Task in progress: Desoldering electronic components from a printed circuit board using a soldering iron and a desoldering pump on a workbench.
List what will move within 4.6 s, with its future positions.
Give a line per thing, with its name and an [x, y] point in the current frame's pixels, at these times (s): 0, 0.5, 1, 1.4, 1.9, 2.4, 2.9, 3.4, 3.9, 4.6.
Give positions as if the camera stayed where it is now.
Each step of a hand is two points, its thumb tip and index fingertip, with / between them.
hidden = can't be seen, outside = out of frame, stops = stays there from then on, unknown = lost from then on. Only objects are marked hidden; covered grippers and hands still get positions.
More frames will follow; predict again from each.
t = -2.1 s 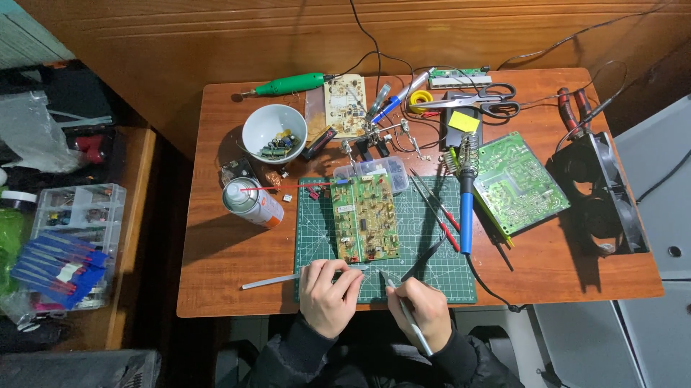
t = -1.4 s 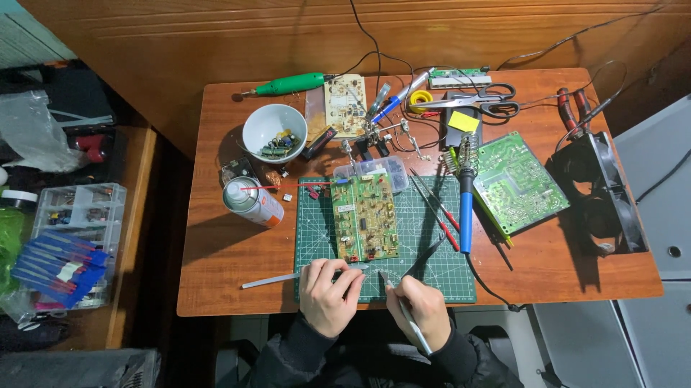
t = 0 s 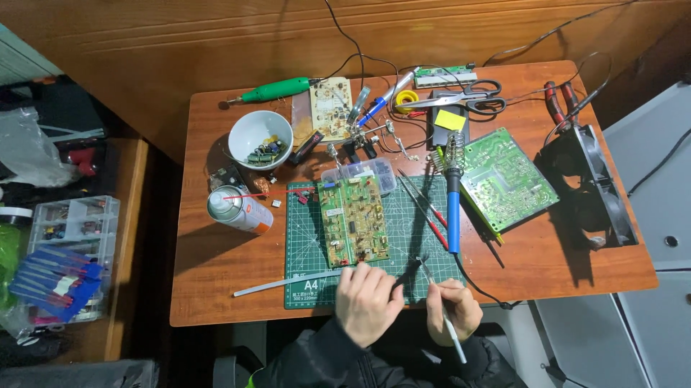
silver craft knife: [443, 310] [439, 311] [441, 310] [433, 308] [424, 307] [417, 307] [414, 306] [418, 307] [422, 305] [424, 311]
black curved tweezers: [407, 276] [385, 283] [376, 287] [353, 270] [357, 269] [355, 268] [356, 268] [354, 270] stops
left hand: [400, 281]/[390, 287] [361, 296]/[377, 278] [378, 289]/[371, 284] [346, 277]/[353, 271] [353, 274]/[353, 267] [348, 272]/[354, 272] [349, 273]/[355, 275] [348, 273]/[354, 274] [349, 275]/[353, 268] [352, 274]/[357, 275]
right hand: [432, 283]/[438, 298] [429, 284]/[435, 296] [429, 284]/[434, 296] [420, 283]/[426, 294] [412, 282]/[417, 292] [402, 281]/[410, 293] [399, 280]/[406, 293] [403, 279]/[411, 295] [408, 279]/[422, 298] [402, 286]/[415, 298]

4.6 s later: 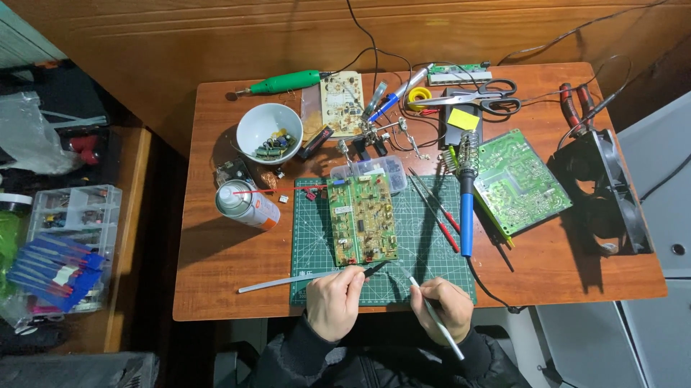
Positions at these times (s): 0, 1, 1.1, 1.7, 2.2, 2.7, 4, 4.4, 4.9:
silver craft knife: [433, 314] [433, 314] [431, 313] [426, 309] [424, 307] [427, 311] [434, 295] [434, 270] [432, 251]
right hand: [411, 288]/[425, 300] [412, 287]/[424, 301] [411, 286]/[424, 302] [406, 284]/[419, 299] [403, 284]/[420, 297] [406, 287]/[423, 302] [416, 273]/[423, 271] [421, 266]/[430, 234] [466, 265]/[426, 244]

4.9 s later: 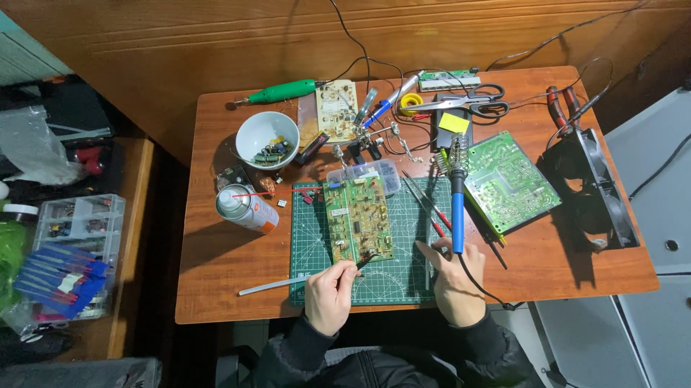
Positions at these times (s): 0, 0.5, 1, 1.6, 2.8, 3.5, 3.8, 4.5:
black curved tweezers: [357, 267] [356, 267] [356, 268] [370, 261] stops
blue-handled soldering iron: [458, 195] [459, 195] [460, 249] [461, 282] [453, 292] [449, 289] stops
left hand: [353, 267]/[358, 270] [351, 267]/[356, 269] [352, 267]/[357, 271] [366, 262]/[368, 261] stops
right hand: [460, 263]/[420, 243] [429, 226]/[478, 191] [450, 257]/[451, 261] [459, 269]/[452, 268] [446, 273]/[451, 292] [440, 272]/[447, 290] stops

